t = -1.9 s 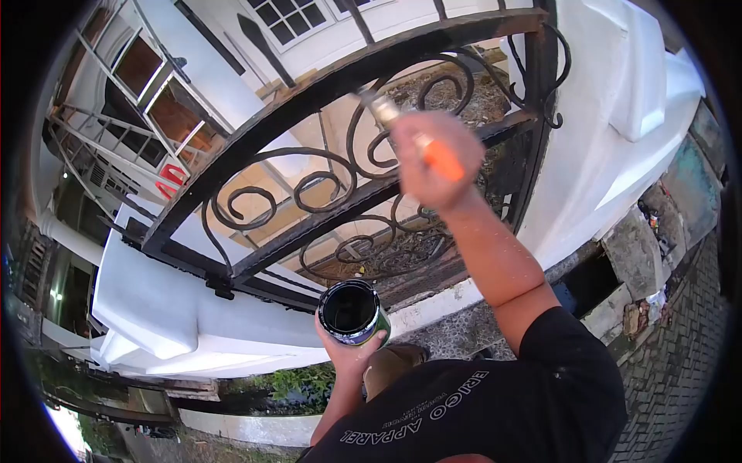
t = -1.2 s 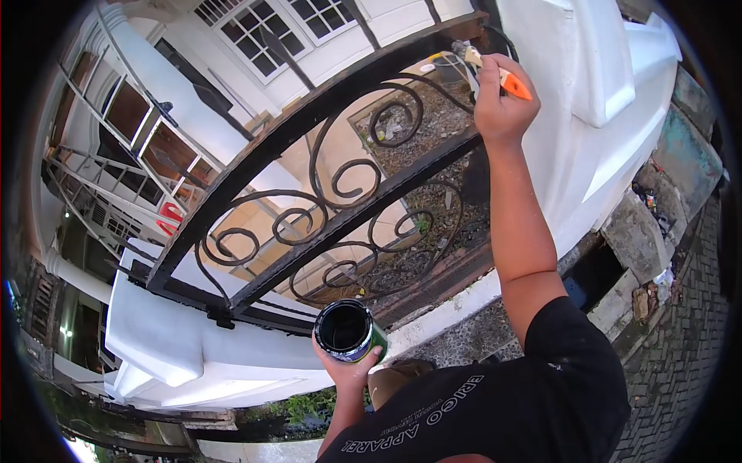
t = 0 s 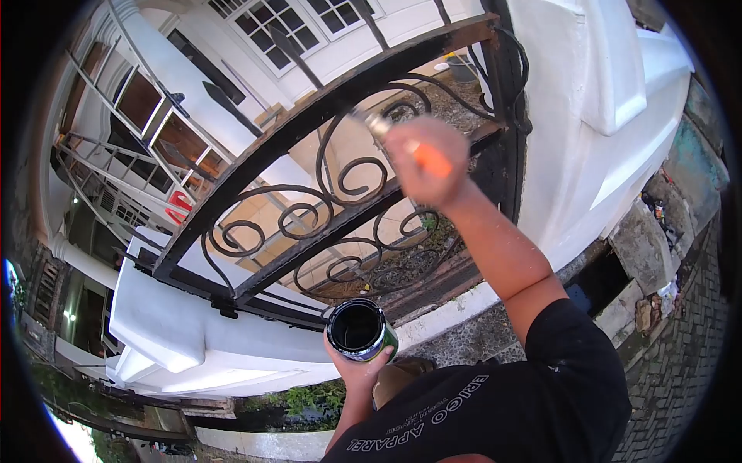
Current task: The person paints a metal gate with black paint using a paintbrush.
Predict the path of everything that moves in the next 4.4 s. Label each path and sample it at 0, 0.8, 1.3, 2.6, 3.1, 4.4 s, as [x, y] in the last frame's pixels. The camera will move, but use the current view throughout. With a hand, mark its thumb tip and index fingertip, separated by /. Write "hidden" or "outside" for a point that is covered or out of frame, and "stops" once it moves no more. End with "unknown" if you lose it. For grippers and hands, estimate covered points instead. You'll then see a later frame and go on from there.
paintbrush with orange-tipped handle: [394, 135] [360, 158] [343, 172] [497, 62] [475, 53] [504, 44]
open can of black paint: [358, 329] [358, 330] [357, 328] [370, 324] [371, 325] [373, 329]
left hand: [391, 348]/[332, 320] [394, 350]/[333, 322] [393, 349]/[332, 320] [403, 344]/[348, 315] [404, 343]/[350, 316] [405, 348]/[350, 323]
right hand: [395, 143]/[394, 141] [372, 167]/[365, 163] [351, 181]/[347, 178] [504, 55]/[496, 55] [482, 42]/[481, 43] [496, 40]/[496, 40]

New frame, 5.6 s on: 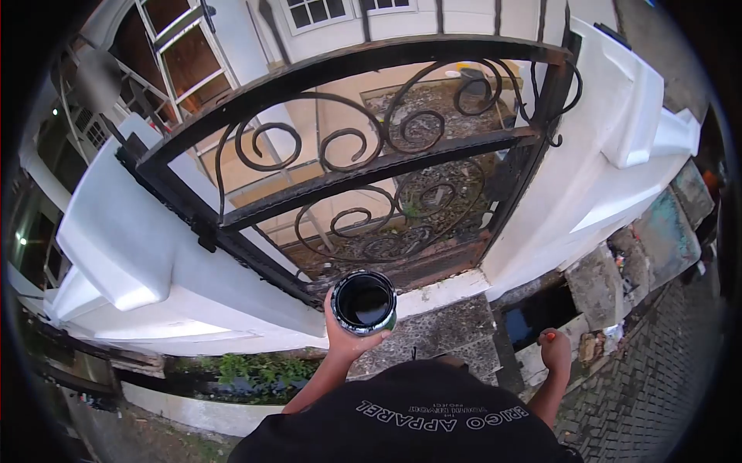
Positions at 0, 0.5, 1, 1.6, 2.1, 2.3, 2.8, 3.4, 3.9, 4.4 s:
paintbrush with orange-tipped handle: [550, 336] [517, 311] hidden hidden [568, 250] [531, 259] [536, 225] [554, 215] [547, 243] [534, 226]
open can of black paint: [364, 303] [372, 314] [473, 253] [500, 261] [480, 278] [485, 270] [504, 247] [500, 241] [486, 249] [476, 240]
left hand: [388, 333]/[338, 283] [390, 340]/[350, 292] [500, 280]/[437, 244] [516, 308]/[466, 233] [485, 313]/[455, 250] [490, 301]/[465, 247] [509, 274]/[486, 228] [507, 270]/[478, 222] [497, 276]/[462, 232] [494, 264]/[446, 224]
right hand: [543, 336]/[543, 337] [508, 311]/[509, 307] [477, 248]/[461, 246] [508, 243]/[485, 240] [599, 242]/[584, 242] [549, 242]/[543, 248] [539, 213]/[537, 220] [575, 197]/[568, 203] [574, 248]/[558, 248] [552, 225]/[544, 220]

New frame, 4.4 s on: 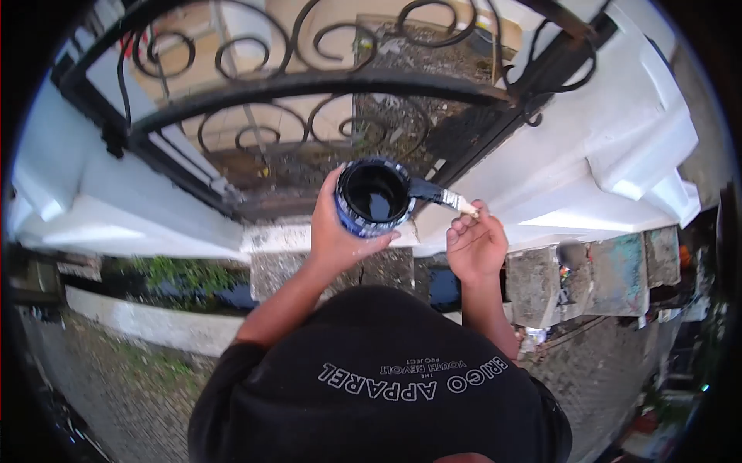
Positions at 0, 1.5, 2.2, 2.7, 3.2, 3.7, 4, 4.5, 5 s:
paintbrush with orange-tipped handle: [461, 205] [556, 54] [552, 45] [609, 78] [608, 81] [605, 79] [605, 84] [603, 80] [517, 147]
open can of black paint: [374, 197] [305, 216] [310, 219] [312, 221] [321, 223] [332, 224] [332, 226] [327, 232] [356, 209]
left hand: [390, 233]/[340, 167] [342, 250]/[272, 192] [348, 252]/[283, 195] [348, 250]/[280, 192] [360, 257]/[288, 196] [367, 258]/[301, 195] [367, 263]/[300, 199] [359, 269]/[293, 204] [375, 251]/[318, 175]
right hand: [487, 213]/[477, 203] [547, 61]/[558, 47] [569, 62]/[577, 55] [609, 80]/[610, 74] [609, 85]/[610, 80] [598, 81]/[605, 76] [596, 86]/[605, 79] [603, 86]/[607, 80] [555, 137]/[535, 135]

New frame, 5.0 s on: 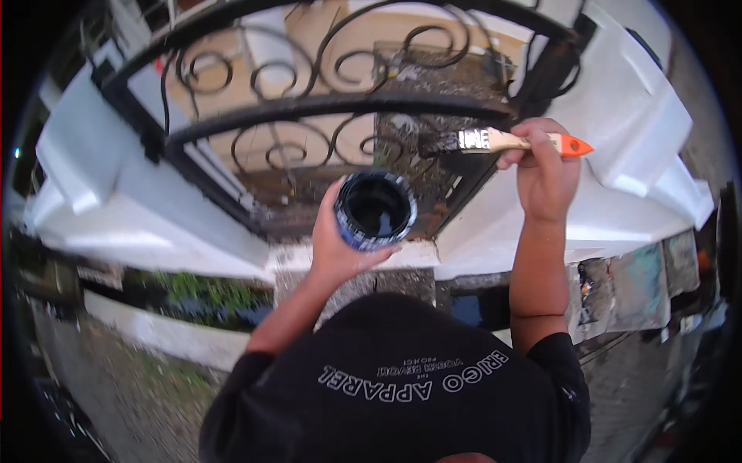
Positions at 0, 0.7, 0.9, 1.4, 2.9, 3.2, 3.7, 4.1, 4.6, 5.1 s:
paintbrush with orange-tipped handle: [506, 141] [433, 186] [429, 191] [463, 198] [584, 69] [560, 57] [548, 59] [553, 57] [567, 68] [570, 80]
open can of black paint: [376, 210] [387, 218] [387, 219] [384, 217] [345, 220] [346, 222] [348, 224] [349, 228] stops
left hand: [393, 248]/[342, 179] [399, 255]/[357, 192] [397, 253]/[355, 191] [401, 253]/[354, 190] [376, 251]/[320, 199] [374, 252]/[321, 203] [378, 257]/[316, 202] [379, 261]/[317, 207] [376, 263]/[320, 208] [380, 263]/[323, 206]
right hand: [537, 128]/[520, 129] [441, 168]/[434, 177] [432, 174]/[429, 183] [488, 187]/[477, 189] [577, 69]/[582, 67] [566, 63]/[569, 58] [544, 63]/[546, 58] [550, 62]/[552, 57] [558, 79]/[565, 70] [561, 90]/[566, 82]

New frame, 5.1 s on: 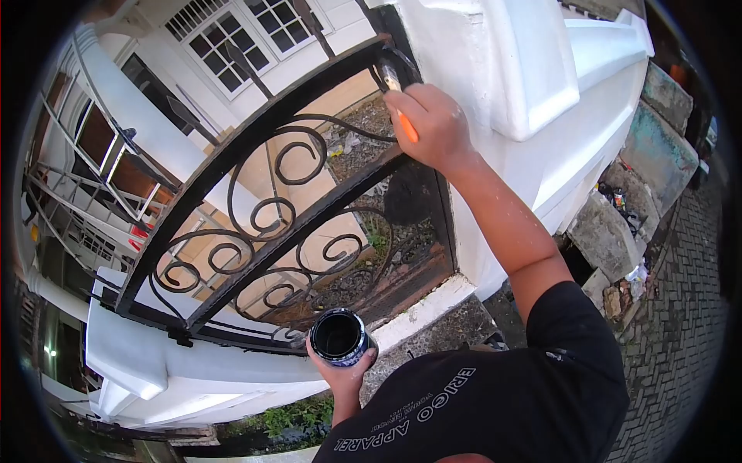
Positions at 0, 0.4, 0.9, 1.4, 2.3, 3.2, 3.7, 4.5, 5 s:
paintbrush with orange-tipped handle: [397, 95] [401, 100] [402, 94] [400, 93] [377, 104] [421, 146] [526, 246] [495, 263] [413, 268]
open can of black paint: [340, 337] [342, 336] [344, 337] [343, 338] [348, 339] [391, 312] [409, 287] [391, 303] [402, 301]
left hand: [373, 351]/[311, 331] [375, 350]/[313, 326] [378, 353]/[315, 328] [379, 353]/[318, 328] [381, 355]/[320, 328] [432, 320]/[357, 310] [446, 294]/[378, 283] [418, 323]/[363, 289] [425, 323]/[367, 290]
right hand: [398, 112]/[393, 103] [400, 109]/[398, 103] [399, 103]/[400, 99] [398, 100]/[399, 97] [377, 114]/[376, 110] [422, 155]/[421, 145] [528, 251]/[525, 247] [495, 268]/[494, 262] [420, 253]/[417, 255]

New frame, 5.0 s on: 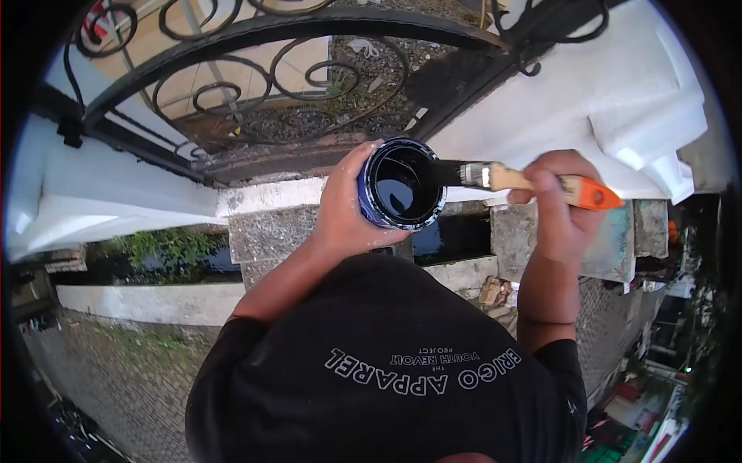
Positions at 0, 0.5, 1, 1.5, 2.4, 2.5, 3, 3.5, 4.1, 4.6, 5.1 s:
paintbrush with orange-tipped handle: [510, 178] [389, 173] [392, 170] [457, 76] outside outside [490, 32] hidden hidden hidden hidden
open can of black paint: [402, 185] [339, 192] [282, 183] [348, 87] outside outside outside outside outside outside outside
left hand: [408, 225]/[370, 145] [350, 233]/[302, 159] [300, 227]/[252, 151] [355, 143]/[314, 46] [328, 53]/outside [315, 54]/outside [328, 21]/outside [376, 26]/outside [428, 40]/outside [418, 39]/outside [416, 37]/outside
right hand: [535, 173]/[532, 171] [391, 161]/[391, 168] [435, 149]/[416, 153] [508, 61]/[489, 65] outside outside [525, 38]/[511, 24] unknown

